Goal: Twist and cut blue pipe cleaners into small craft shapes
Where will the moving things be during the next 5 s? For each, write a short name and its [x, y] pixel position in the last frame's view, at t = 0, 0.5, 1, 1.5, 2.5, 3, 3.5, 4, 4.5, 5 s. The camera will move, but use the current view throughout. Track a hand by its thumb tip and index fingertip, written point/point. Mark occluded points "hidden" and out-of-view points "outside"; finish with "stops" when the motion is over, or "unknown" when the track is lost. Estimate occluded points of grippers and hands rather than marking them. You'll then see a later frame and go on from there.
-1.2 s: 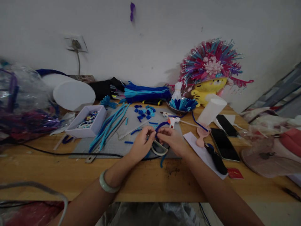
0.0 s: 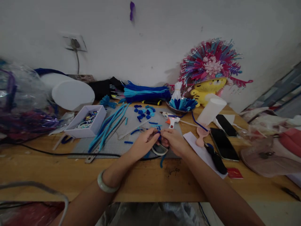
dark blue pipe cleaner: [159, 134] [159, 133] [156, 132] [156, 135] [157, 131] [157, 129] [157, 130] [148, 124] [141, 119] [136, 116]
white-handled scissors: [158, 147] [158, 147] [158, 147] [158, 147] [158, 147] [158, 147] [158, 147] [156, 143] [154, 139] [155, 134]
left hand: [160, 135]/[160, 136] [157, 131]/[157, 136] [158, 135]/[156, 138] [156, 138]/[156, 143] [160, 135]/[158, 138] [156, 130]/[156, 134] [158, 132]/[157, 132] [147, 126]/[145, 125] [142, 122]/[139, 118] [132, 116]/[132, 116]
right hand: [160, 134]/[162, 139] [159, 132]/[161, 137] [156, 134]/[156, 132] [157, 137]/[159, 141] [158, 131]/[158, 135] [161, 127]/[160, 128] [158, 131]/[158, 133] [155, 142]/[158, 140] [156, 143]/[159, 140] [157, 131]/[152, 137]

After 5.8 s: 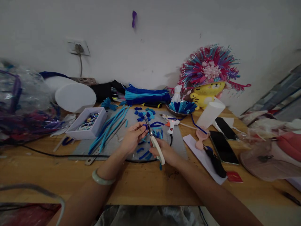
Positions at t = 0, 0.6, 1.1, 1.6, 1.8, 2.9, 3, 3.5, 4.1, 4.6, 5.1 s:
dark blue pipe cleaner: [147, 127] [148, 128] [147, 128] [148, 129] [147, 128] [148, 131] [150, 133] [154, 134] stops
white-handled scissors: [154, 139] [154, 139] [154, 141] [154, 140] [154, 140] [157, 144] [156, 144] [156, 147] stops
left hand: [147, 127]/[146, 128] [149, 128]/[147, 130] [148, 126]/[146, 130] [149, 128]/[147, 131] [148, 127]/[146, 130] [148, 132]/[147, 129] [150, 135]/[149, 132] [155, 137]/[154, 135] [156, 136]/[155, 136] [157, 135]/[155, 134] [157, 136]/[154, 140]
right hand: [148, 150]/[151, 148] [147, 148]/[151, 148] [145, 148]/[151, 150] [144, 147]/[151, 148] [146, 147]/[151, 149] [154, 142]/[156, 137] [154, 141]/[155, 137] [156, 135]/[154, 132] [156, 135]/[156, 137] [159, 133]/[159, 137] [157, 135]/[159, 139]

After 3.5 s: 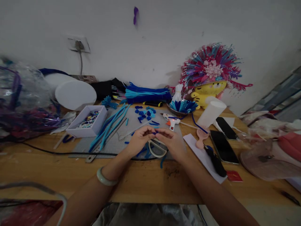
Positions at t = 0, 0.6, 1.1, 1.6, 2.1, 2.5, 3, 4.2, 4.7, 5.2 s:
dark blue pipe cleaner: [155, 132] [156, 133] [158, 133] [156, 132] [157, 136] [138, 116] [131, 113] stops
light blue pipe cleaner: hidden hidden hidden hidden hidden hidden hidden hidden [114, 122] [163, 130]
left hand: [155, 135]/[154, 133] [156, 135]/[155, 135] [157, 133]/[155, 132] [158, 135]/[154, 139] [159, 139]/[155, 143] [139, 118]/[138, 123] [125, 122]/[126, 120] [151, 131]/[150, 132] [117, 120]/[118, 120] [153, 132]/[156, 131]
right hand: [157, 134]/[155, 131] [157, 134]/[157, 135] [160, 132]/[159, 136] [158, 134]/[159, 138] [158, 138]/[161, 143] [155, 138]/[156, 144] [154, 140]/[156, 146] [154, 140]/[156, 146] [154, 140]/[156, 146] [171, 123]/[162, 125]

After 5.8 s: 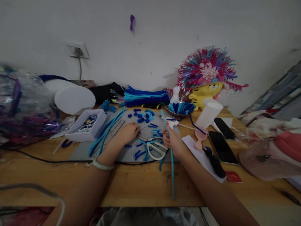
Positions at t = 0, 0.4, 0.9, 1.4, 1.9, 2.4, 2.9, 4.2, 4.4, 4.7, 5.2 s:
light blue pipe cleaner: [171, 149] [170, 153] [164, 144] [163, 145] [158, 135] [183, 137] [164, 132] [156, 132] [156, 128] [153, 125] [174, 125]
translucent glue stick: [139, 129] [144, 116] [163, 125] [165, 125] [174, 136] [169, 132] hidden [168, 128] [170, 128] [165, 126] [172, 129]
left hand: [139, 129]/[137, 131] [143, 123]/[145, 124] [158, 134]/[156, 138] [156, 132]/[152, 138] [158, 141]/[155, 145] [156, 138]/[155, 143] [150, 137]/[152, 139] [155, 135]/[153, 139] [157, 134]/[152, 138] [155, 133]/[153, 137] [157, 138]/[157, 141]
right hand: [166, 124]/[163, 133] [159, 132]/[156, 136] [156, 135]/[156, 143] [156, 136]/[155, 143] [161, 135]/[157, 134] [159, 132]/[157, 139] [159, 134]/[157, 135] [161, 133]/[157, 133] [162, 132]/[159, 127] [164, 129]/[163, 131] [161, 128]/[159, 139]

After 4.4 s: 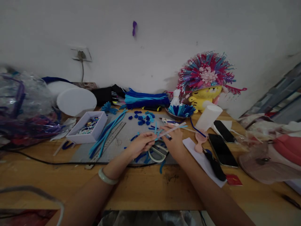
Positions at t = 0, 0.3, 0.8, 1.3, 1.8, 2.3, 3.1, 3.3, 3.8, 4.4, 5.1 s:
light blue pipe cleaner: [156, 131] [154, 127] [174, 127] [164, 148] [156, 135] [156, 124] [158, 136] [155, 135] [156, 136] [159, 131] [155, 135]
right hand: [163, 135]/[160, 129] [165, 131]/[164, 133] [162, 130]/[160, 141] [155, 138]/[156, 141] [158, 138]/[155, 141] [163, 133]/[163, 127] [157, 139]/[157, 142] [158, 138]/[156, 142] [161, 137]/[156, 138] [161, 131]/[158, 135] [158, 138]/[156, 138]

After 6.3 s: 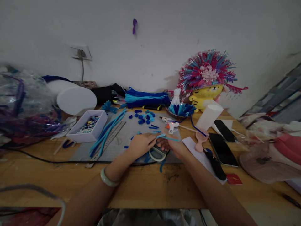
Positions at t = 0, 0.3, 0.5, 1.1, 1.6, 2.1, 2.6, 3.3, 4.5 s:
light blue pipe cleaner: [162, 136] [155, 132] [155, 134] [158, 131] [159, 131] [155, 131] [162, 142] [157, 135] [159, 133]
translucent glue stick: [167, 134] [164, 126] [168, 127] [170, 130] [167, 131] [165, 125] [173, 136] [168, 130] [166, 129]
left hand: [155, 140]/[155, 143] [154, 132]/[153, 137] [155, 134]/[153, 139] [158, 135]/[160, 139] [156, 139]/[156, 144] [155, 130]/[151, 136] [161, 142]/[157, 145] [156, 135]/[156, 139] [156, 135]/[158, 133]
right hand: [159, 132]/[158, 141] [157, 137]/[156, 140] [160, 135]/[157, 137] [161, 133]/[159, 134] [158, 134]/[158, 133] [162, 131]/[161, 130] [160, 135]/[163, 136] [159, 133]/[162, 135] [162, 130]/[160, 132]

